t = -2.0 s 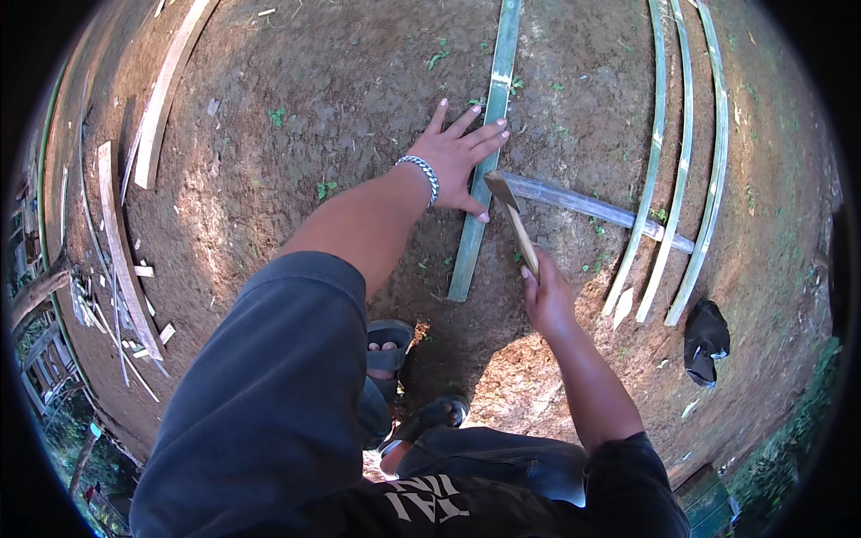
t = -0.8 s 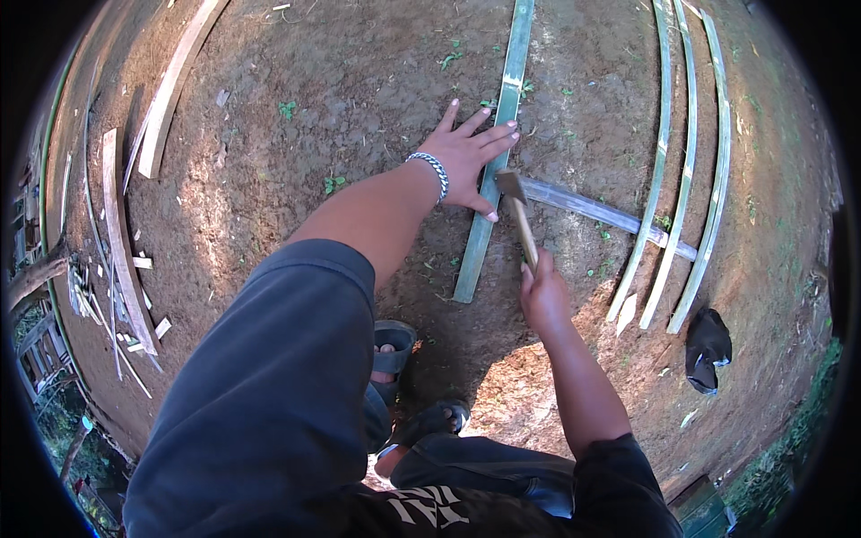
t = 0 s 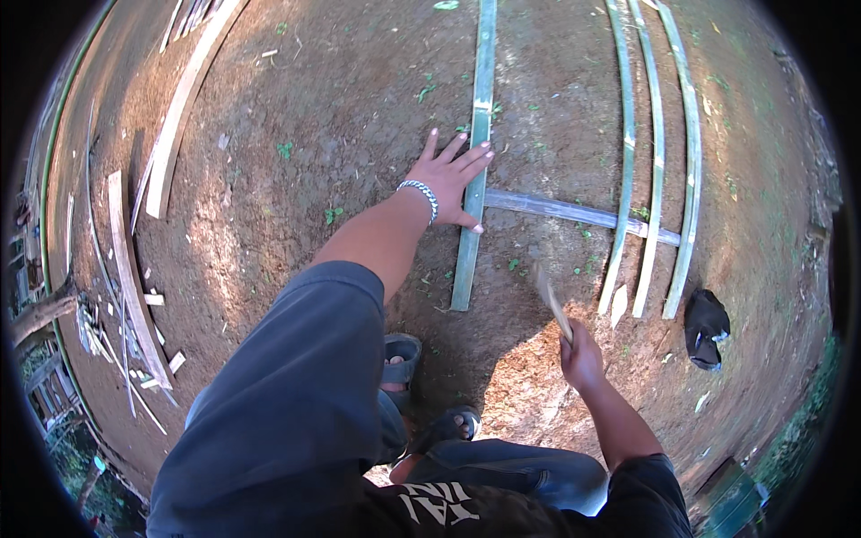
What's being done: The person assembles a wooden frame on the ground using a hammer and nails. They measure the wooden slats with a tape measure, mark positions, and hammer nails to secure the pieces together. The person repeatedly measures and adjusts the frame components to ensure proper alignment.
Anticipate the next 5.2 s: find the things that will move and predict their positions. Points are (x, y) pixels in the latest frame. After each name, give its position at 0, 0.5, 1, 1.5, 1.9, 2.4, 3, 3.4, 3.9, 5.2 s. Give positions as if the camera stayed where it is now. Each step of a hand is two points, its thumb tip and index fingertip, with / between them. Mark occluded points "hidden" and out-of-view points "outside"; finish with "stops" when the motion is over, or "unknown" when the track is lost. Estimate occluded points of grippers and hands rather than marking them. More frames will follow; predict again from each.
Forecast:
wooden-handled hatchet hammer: (556, 304) (586, 377) (635, 404) (616, 389) (627, 391) stops
green and black tape measure: hidden (573, 373) (573, 373) (573, 373) (573, 373) (552, 326) (626, 279) (641, 250) (647, 237) (645, 235)
left hand: (474, 228)/(488, 154) (480, 274)/(451, 233) (530, 279)/(525, 266) (477, 264)/(467, 259) (534, 345)/(529, 333) (536, 321)/(526, 311) (450, 230)/(444, 223) (458, 191)/(449, 186) (455, 193)/(446, 192) (604, 249)/(616, 186)
right hand: (562, 340)/(568, 321) (580, 409)/(593, 394) (611, 436)/(629, 424) (578, 404)/(602, 402) (553, 377)/(581, 353) (548, 345)/(546, 302) (626, 299)/(615, 266) (641, 267)/(631, 237) (651, 254)/(637, 224) (647, 246)/(633, 223)

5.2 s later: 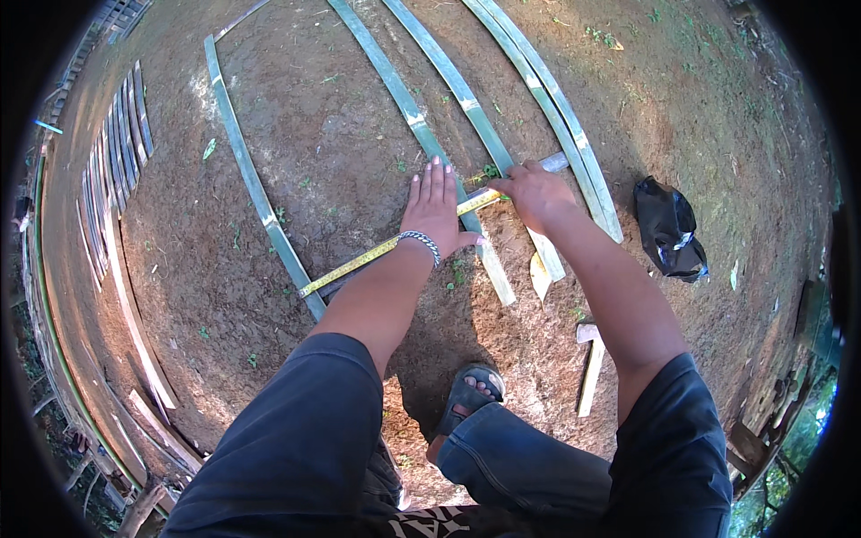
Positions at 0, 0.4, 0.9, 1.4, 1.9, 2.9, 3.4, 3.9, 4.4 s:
green and black tape measure: (509, 190) (505, 194) (500, 196) (499, 197) (501, 198) (509, 191) (500, 197) (499, 197) (477, 239)
left hand: (477, 236)/(445, 166) (481, 231)/(471, 172) (476, 236)/(462, 178) stops
right hand: (522, 197)/(492, 184) (520, 201)/(490, 185) (516, 202)/(489, 187) (512, 203)/(490, 191) (517, 202)/(495, 189) (527, 197)/(498, 183) (518, 204)/(491, 189) (513, 204)/(492, 192) (490, 243)/(478, 224)

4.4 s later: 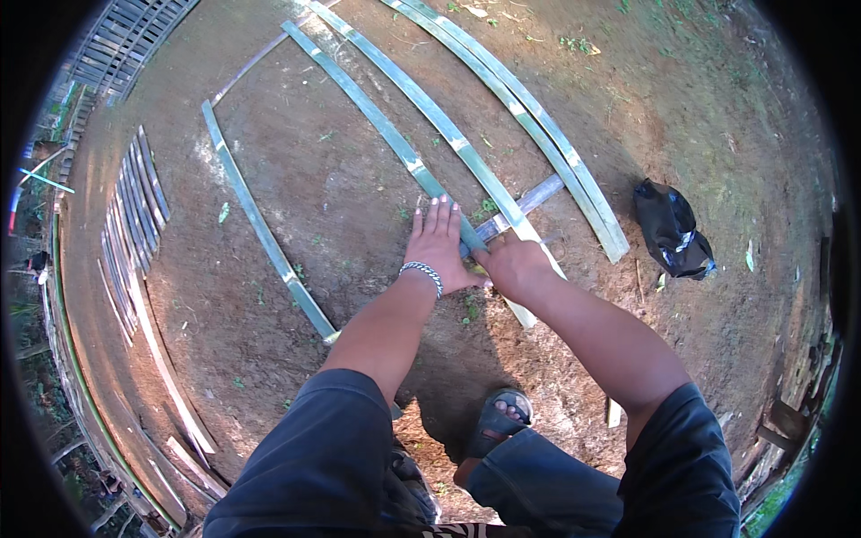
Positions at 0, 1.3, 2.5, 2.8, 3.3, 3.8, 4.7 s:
green and black tape measure: (487, 273) hidden (556, 379) stops
left hand: (481, 277)/(452, 204) (439, 255)/(444, 206) (481, 189)/(474, 156) (487, 191)/(481, 159) (486, 192)/(482, 162) (486, 190)/(483, 163) (464, 240)/(471, 227)
right hand: (500, 275)/(487, 258) (473, 285)/(469, 256) (670, 268)/(664, 261) (660, 239)/(662, 223) (659, 250)/(662, 241) (642, 272)/(640, 267) (475, 253)/(476, 251)

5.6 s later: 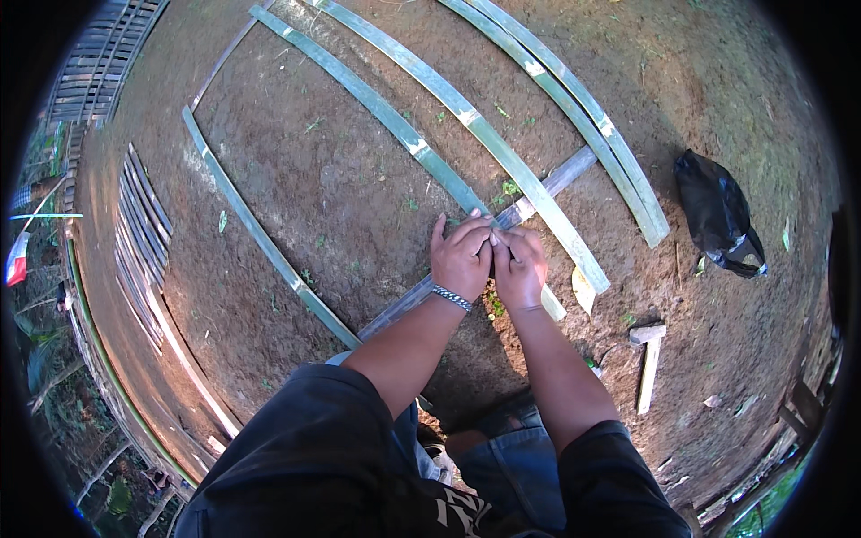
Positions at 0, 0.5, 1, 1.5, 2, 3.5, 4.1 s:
wooden-handled hatchet hammer: (650, 364) (650, 364) (650, 360) (641, 371) (523, 281) (529, 271) (526, 273)
right hand: (494, 238)/(496, 233) (547, 291)/(559, 270) (637, 392)/(657, 374) (621, 414)/(629, 396) (530, 340)/(543, 310) (539, 333)/(552, 299) (536, 331)/(547, 297)

